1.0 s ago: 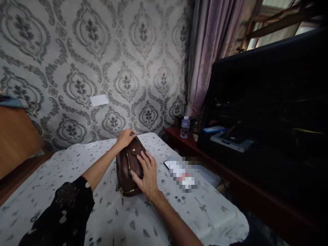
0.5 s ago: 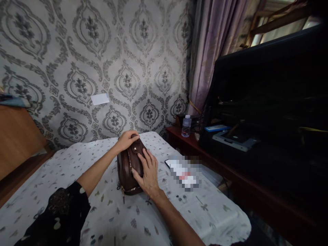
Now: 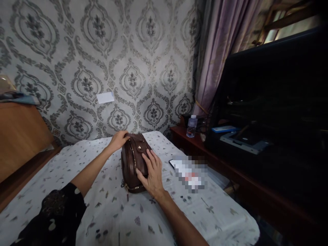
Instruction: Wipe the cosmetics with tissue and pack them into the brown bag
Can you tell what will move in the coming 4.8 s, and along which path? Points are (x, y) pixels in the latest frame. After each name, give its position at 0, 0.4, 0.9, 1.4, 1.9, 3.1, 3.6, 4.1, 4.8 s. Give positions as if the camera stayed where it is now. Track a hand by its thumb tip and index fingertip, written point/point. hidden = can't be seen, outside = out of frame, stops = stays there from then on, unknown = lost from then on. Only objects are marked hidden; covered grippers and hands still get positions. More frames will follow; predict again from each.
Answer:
left hand: (129, 137)/(128, 139) (129, 137)/(129, 140) (140, 143)/(140, 140) (144, 146)/(144, 141) (144, 149)/(145, 142) (143, 137)/(139, 142) (145, 138)/(140, 141) (132, 140)/(131, 144) (133, 146)/(128, 151)

